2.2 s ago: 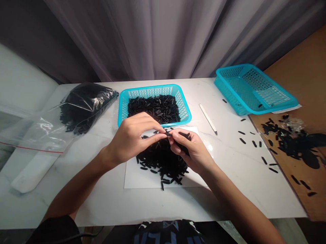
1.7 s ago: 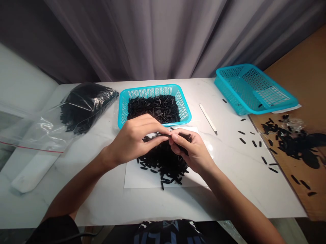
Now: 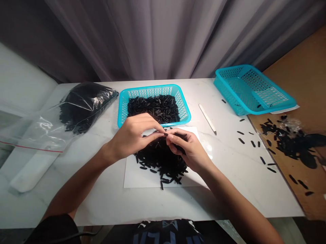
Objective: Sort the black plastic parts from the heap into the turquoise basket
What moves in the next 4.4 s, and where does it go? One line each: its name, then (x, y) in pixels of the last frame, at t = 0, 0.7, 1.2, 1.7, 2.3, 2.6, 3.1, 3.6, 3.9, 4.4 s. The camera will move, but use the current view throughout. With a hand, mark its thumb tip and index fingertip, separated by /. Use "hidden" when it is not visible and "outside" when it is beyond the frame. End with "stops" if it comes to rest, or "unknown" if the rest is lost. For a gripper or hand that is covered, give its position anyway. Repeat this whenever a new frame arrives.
handful of black plastic parts: (180, 143) (184, 141) (184, 143) (180, 144) (174, 150) (177, 147) (180, 141) (182, 140) stops
left hand: (164, 134)/(165, 134) (165, 133)/(164, 132) (166, 134)/(165, 134) (151, 114)/(151, 98) (165, 143)/(164, 144) (162, 134)/(161, 135) (163, 134)/(164, 133) (162, 134)/(162, 134) stops
right hand: (167, 135)/(165, 136) (170, 134)/(168, 134) (171, 134)/(171, 140) (174, 126)/(164, 134) (170, 128)/(164, 147) (166, 133)/(163, 138) (166, 134)/(165, 134) (169, 133)/(167, 134) (170, 132)/(169, 139) (171, 132)/(170, 140)

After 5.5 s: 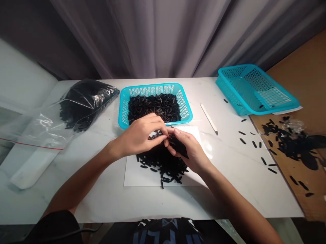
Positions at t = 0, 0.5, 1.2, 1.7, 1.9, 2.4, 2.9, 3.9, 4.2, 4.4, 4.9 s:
handful of black plastic parts: (179, 146) (184, 139) (181, 143) (180, 145) (184, 140) (188, 139) (189, 139) (179, 146) (175, 150) (174, 150) (181, 141)
left hand: (166, 136)/(167, 137) (167, 136)/(168, 131) (161, 121)/(163, 112) (167, 134)/(168, 133) (165, 132)/(166, 132) (169, 133)/(167, 131) (169, 132)/(168, 131) (163, 126)/(165, 119) (168, 145)/(174, 140) (166, 139)/(166, 141) (167, 134)/(167, 131)
right hand: (173, 128)/(160, 132) (172, 131)/(172, 135) (180, 121)/(162, 128) (172, 130)/(164, 130) (172, 131)/(171, 136) (174, 132)/(172, 135) (175, 131)/(173, 135) (181, 121)/(160, 133) (177, 127)/(160, 142) (168, 132)/(159, 138) (171, 130)/(172, 138)

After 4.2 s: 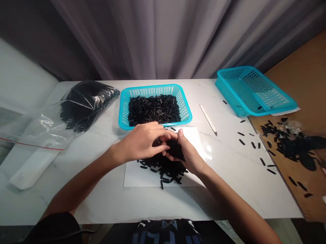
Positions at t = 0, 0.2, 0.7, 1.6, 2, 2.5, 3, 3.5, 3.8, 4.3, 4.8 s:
handful of black plastic parts: (175, 150) (174, 150) (181, 141) (187, 140) (188, 138) (189, 139) (184, 138) (180, 142) hidden hidden hidden
left hand: (168, 145)/(174, 140) (167, 140)/(166, 141) (167, 134)/(167, 132) (169, 133)/(168, 132) (167, 132)/(167, 136) (166, 132)/(164, 139) (150, 109)/(154, 100) (168, 136)/(167, 138) (165, 132)/(164, 134) (167, 133)/(166, 134) (169, 131)/(166, 135)
right hand: (177, 127)/(161, 143) (168, 133)/(159, 138) (171, 131)/(172, 138) (175, 132)/(174, 137) (174, 133)/(171, 133) (174, 134)/(173, 134) (169, 135)/(167, 130) (165, 138)/(165, 127) (172, 133)/(170, 132) (174, 133)/(174, 134) (175, 131)/(176, 138)

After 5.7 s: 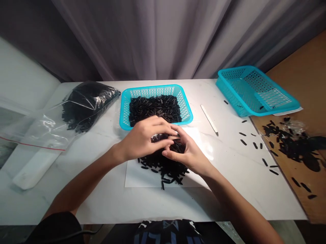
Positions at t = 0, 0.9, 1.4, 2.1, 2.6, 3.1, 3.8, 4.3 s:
left hand: (171, 139)/(175, 135) (172, 136)/(174, 132) (167, 132)/(169, 129) (168, 131)/(171, 129) (169, 132)/(171, 132) (170, 133)/(171, 131) (171, 137)/(174, 134) (171, 137)/(173, 127)
right hand: (161, 153)/(164, 125) (173, 135)/(171, 133) (178, 132)/(177, 131) (177, 133)/(177, 132) (179, 132)/(179, 137) (178, 132)/(179, 139) (176, 134)/(178, 141) (176, 134)/(178, 141)

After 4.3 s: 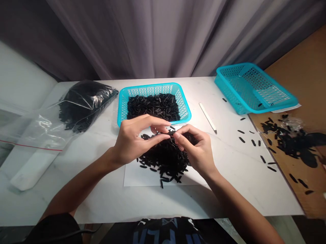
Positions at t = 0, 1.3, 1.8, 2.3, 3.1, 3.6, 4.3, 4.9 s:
white craft knife: (207, 117) (207, 117) (222, 119) hidden hidden hidden hidden hidden
small black plastic part: (171, 133) (164, 128) (160, 128) hidden (165, 51) (172, 49) (170, 49) (168, 59)
left hand: (169, 136)/(170, 126) (161, 127)/(160, 132) (158, 127)/(158, 136) unknown
right hand: (174, 132)/(176, 139) (200, 120)/(198, 118) (211, 117)/(210, 122) unknown

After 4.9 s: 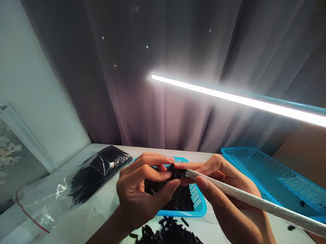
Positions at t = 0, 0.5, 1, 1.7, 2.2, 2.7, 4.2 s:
white craft knife: (250, 199) (243, 202) (245, 205) (221, 218) (228, 218) (236, 218) (229, 221)
left hand: (176, 178)/(167, 185) (174, 172)/(170, 168) (173, 173)/(171, 170) (176, 177)/(174, 178) (170, 176)/(179, 177) (160, 182)/(173, 178) (175, 185)/(174, 194)
right hand: (193, 173)/(194, 184) (184, 178)/(182, 172) (186, 176)/(197, 184) (190, 190)/(199, 205) unknown

